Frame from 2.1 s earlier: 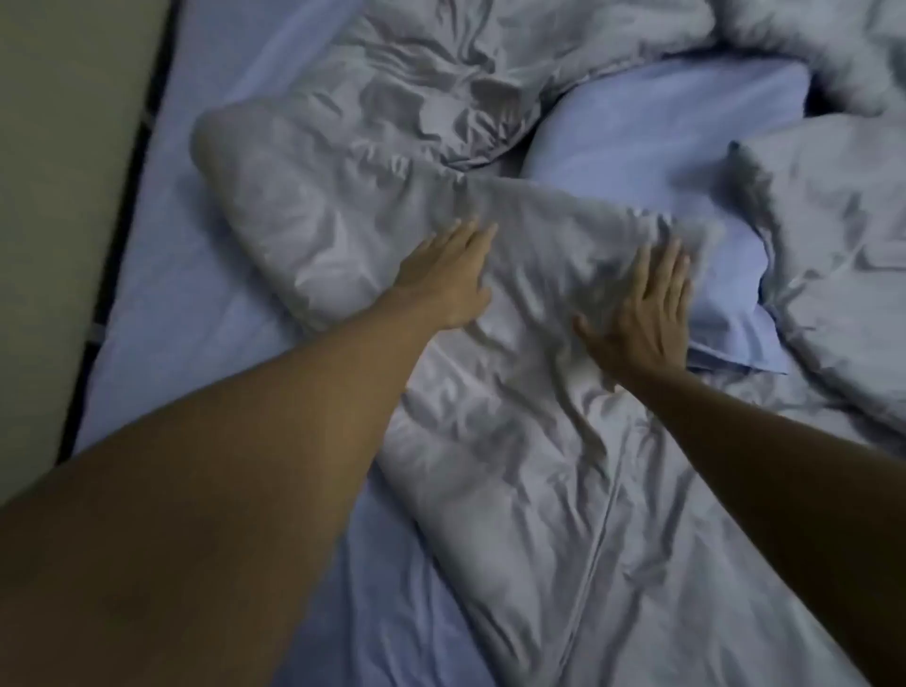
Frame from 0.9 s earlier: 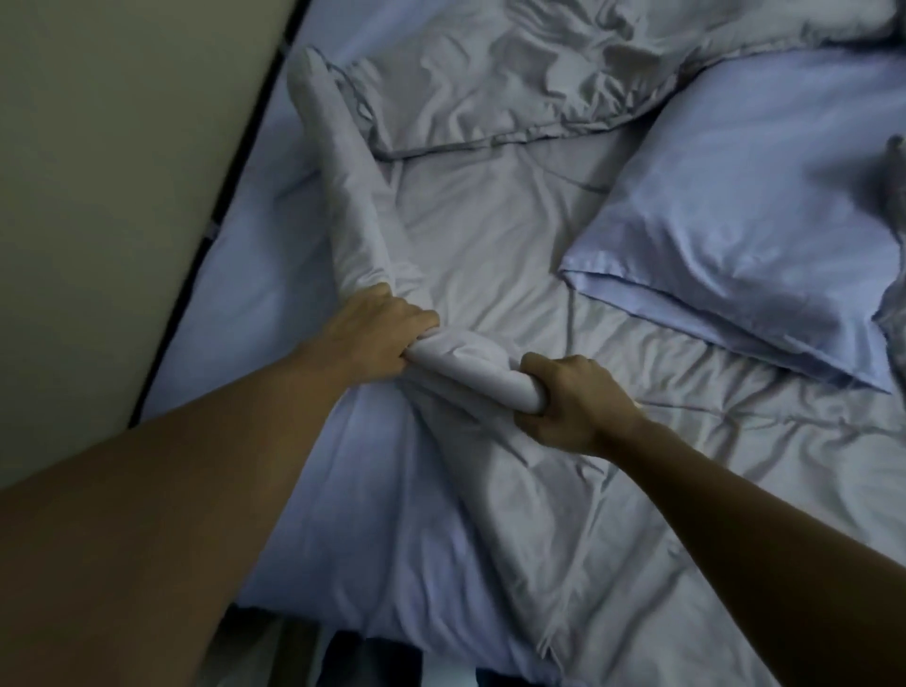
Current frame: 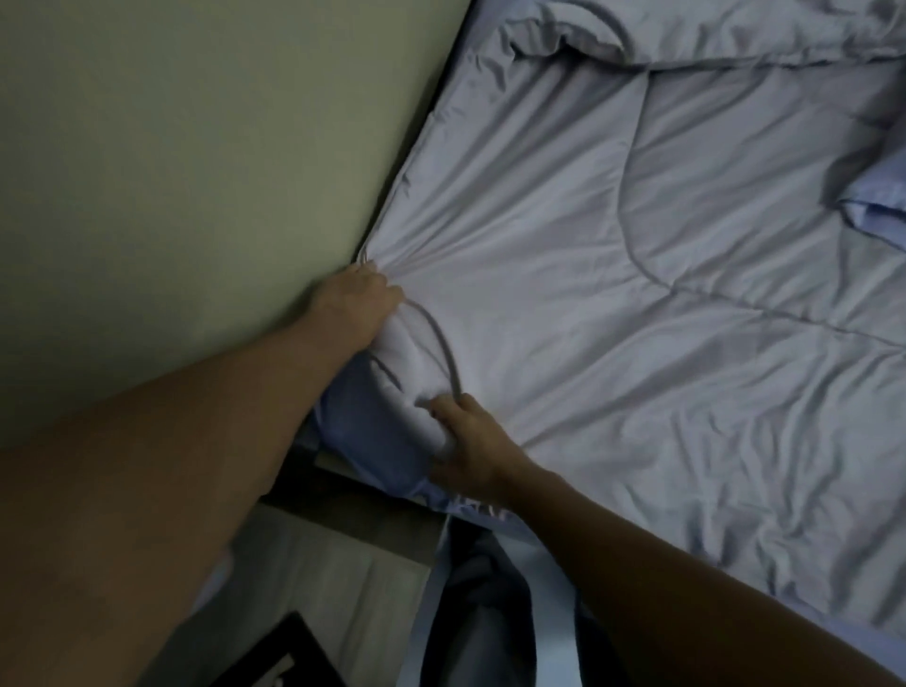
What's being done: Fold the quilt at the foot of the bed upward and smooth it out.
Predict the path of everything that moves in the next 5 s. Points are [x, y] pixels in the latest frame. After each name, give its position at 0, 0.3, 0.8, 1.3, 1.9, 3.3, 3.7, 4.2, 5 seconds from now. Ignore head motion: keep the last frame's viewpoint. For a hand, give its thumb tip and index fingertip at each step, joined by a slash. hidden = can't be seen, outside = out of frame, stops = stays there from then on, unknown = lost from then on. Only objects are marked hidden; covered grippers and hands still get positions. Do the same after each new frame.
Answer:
grey quilt: [665, 297] [617, 305] [610, 287] [659, 261] [659, 261] [659, 261] outside outside outside
left hand: [380, 314]/[385, 297] [388, 364]/[385, 318] [375, 380]/[373, 336] [694, 388]/[685, 345] outside outside outside outside outside
right hand: [432, 468]/[423, 400] [396, 473]/[379, 444] [468, 423]/[476, 374] [782, 466]/[782, 424] outside outside outside outside outside

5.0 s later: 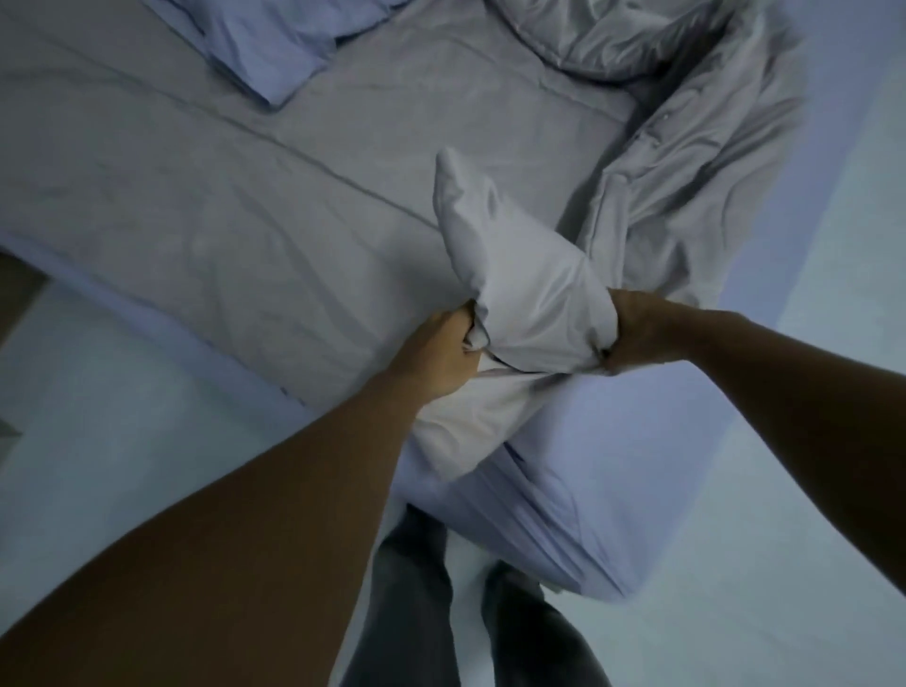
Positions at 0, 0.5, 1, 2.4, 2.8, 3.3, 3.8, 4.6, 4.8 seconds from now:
grey quilt: [411, 184] [489, 275] [572, 356] [347, 179] stops
left hand: [469, 343]/[474, 334] [604, 546]/[595, 556] [708, 672]/[699, 632] [885, 54]/[826, 62] outside outside outside outside outside
right hand: [604, 377]/[584, 299] [720, 494]/[671, 409] [793, 508]/[733, 467] outside outside outside outside outside outside

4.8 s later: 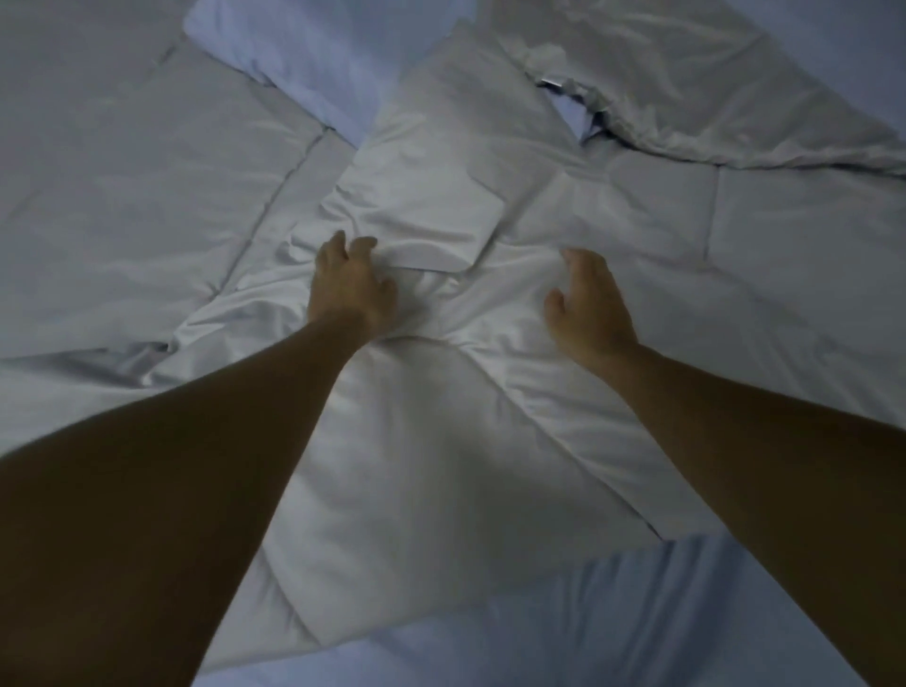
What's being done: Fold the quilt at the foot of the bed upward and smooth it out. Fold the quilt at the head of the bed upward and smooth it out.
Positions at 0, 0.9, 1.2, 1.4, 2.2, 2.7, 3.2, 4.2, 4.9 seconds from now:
grey quilt: [396, 255] [388, 264] [358, 351] [356, 417] outside outside outside [379, 261] [379, 261]
left hand: [390, 283]/[367, 241] [441, 415]/[410, 347] [507, 680]/[438, 534] outside outside outside outside outside outside
right hand: [558, 296]/[569, 256] [547, 359]/[572, 353] [621, 528]/[651, 478] outside/[760, 668] outside outside outside outside outside

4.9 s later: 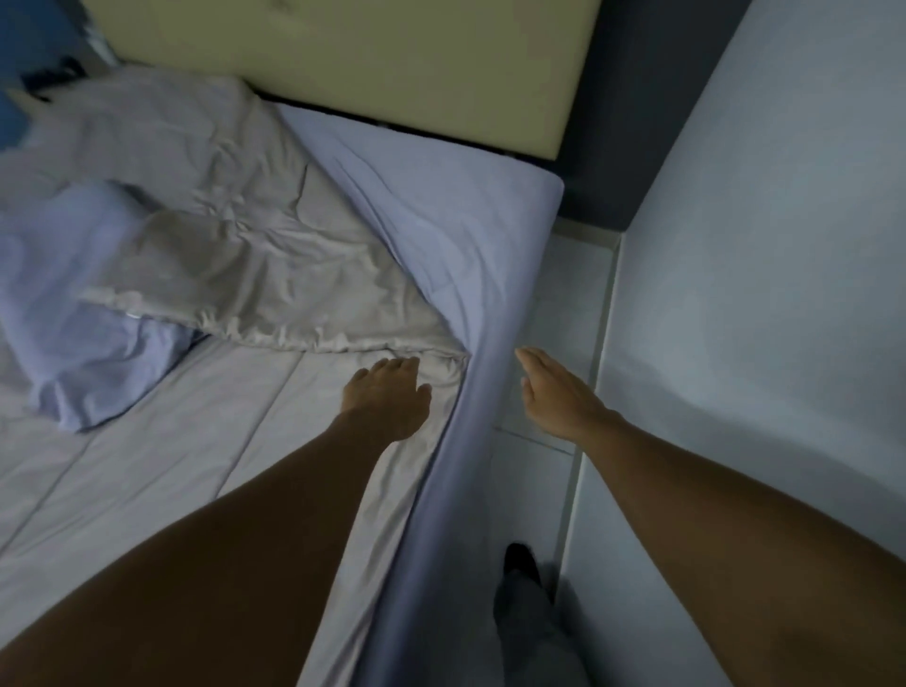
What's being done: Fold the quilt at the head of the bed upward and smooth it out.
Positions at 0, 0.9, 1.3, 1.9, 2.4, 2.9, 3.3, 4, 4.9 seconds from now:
grey quilt: [184, 368] [184, 368] [184, 368] [184, 368] [184, 368] [262, 277] [262, 266] [289, 255] [364, 168]
left hand: [428, 381]/[415, 356] [419, 161]/[406, 165] [400, 140]/[390, 150] [338, 177]/[325, 189] [249, 257]/[241, 269] [227, 273]/[203, 304] [256, 256]/[256, 257] [327, 211]/[310, 217] [477, 129]/[463, 136]
right hand: [528, 376]/[525, 347] [472, 168]/[458, 156] [439, 141]/[422, 139] [382, 153]/[372, 160] [285, 201]/[279, 209] [209, 238]/[180, 214] [245, 231]/[239, 231] [323, 193]/[323, 195] [444, 112]/[446, 114]

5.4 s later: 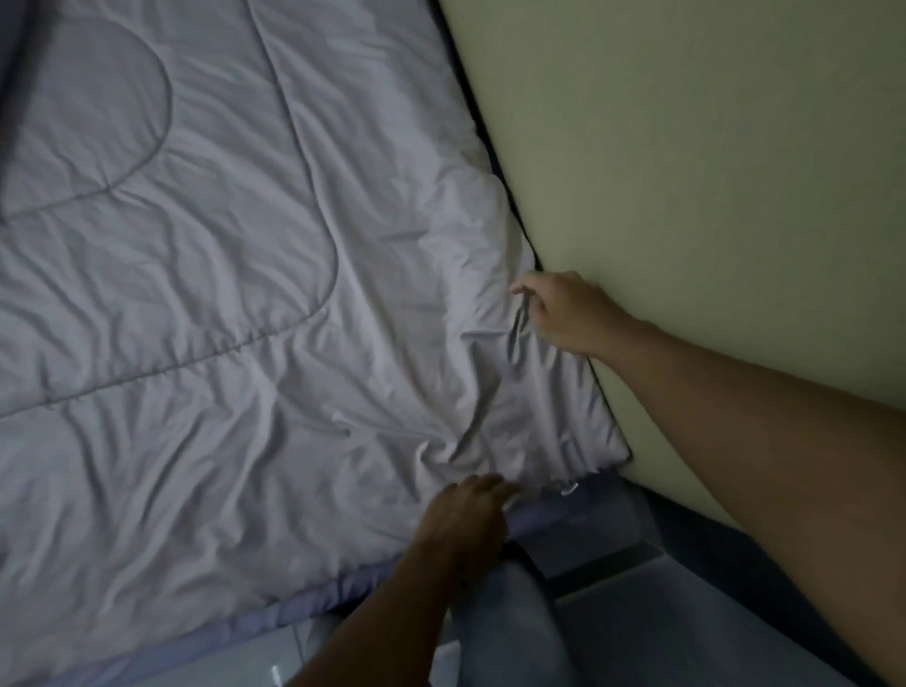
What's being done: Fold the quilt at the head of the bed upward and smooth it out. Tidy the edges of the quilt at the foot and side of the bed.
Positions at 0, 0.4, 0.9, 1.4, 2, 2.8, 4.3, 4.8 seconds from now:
grey quilt: [255, 312] [256, 274] [301, 272] [361, 349] [341, 356] [324, 357] outside outside
left hand: [502, 515]/[521, 480] [412, 452]/[429, 406] [475, 404]/[479, 376] [479, 512]/[476, 515] [443, 552]/[452, 475] [423, 545]/[428, 479] outside outside
right hand: [537, 299]/[514, 291] [529, 386]/[525, 340] [582, 453]/[603, 471] [597, 469]/[588, 488] [611, 473]/[610, 487] [548, 472]/[580, 450] outside outside

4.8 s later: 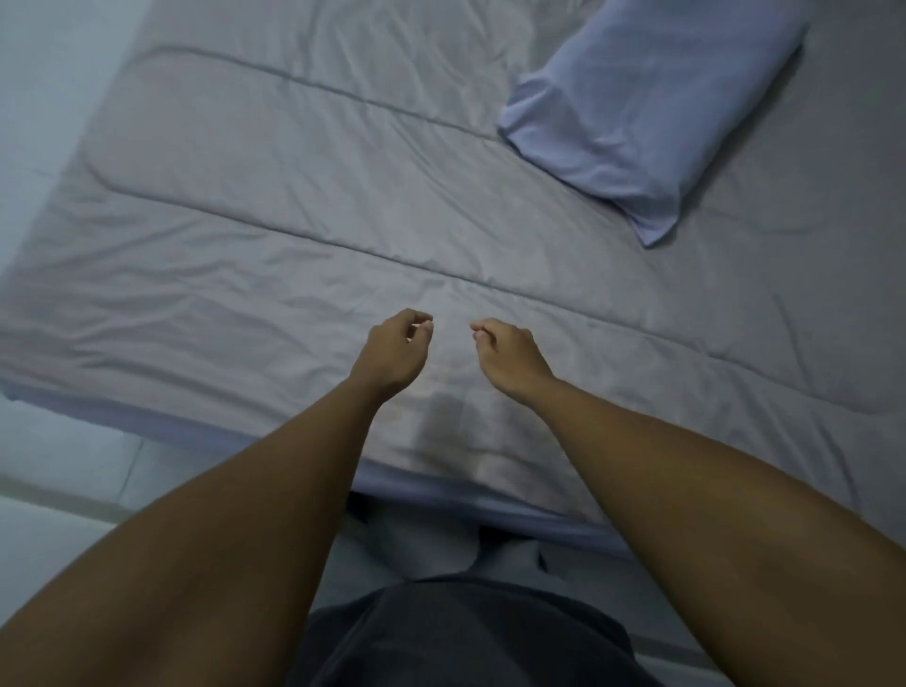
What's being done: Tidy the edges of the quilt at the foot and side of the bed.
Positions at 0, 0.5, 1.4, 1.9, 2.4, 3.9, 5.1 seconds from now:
grey quilt: [467, 227] [467, 227] [467, 227] [162, 193] [160, 244] [187, 245] outside
left hand: [427, 321]/[430, 322] [104, 262]/[129, 267] [8, 192]/[34, 195] [15, 253]/[17, 215] [21, 255]/[13, 250] [54, 316]/[69, 314] outside
right hand: [484, 332]/[475, 327] [191, 266]/[200, 264] [152, 292]/[175, 284] [143, 390]/[175, 413] [195, 425]/[199, 432] [199, 447]/[202, 454] outside/[19, 54]

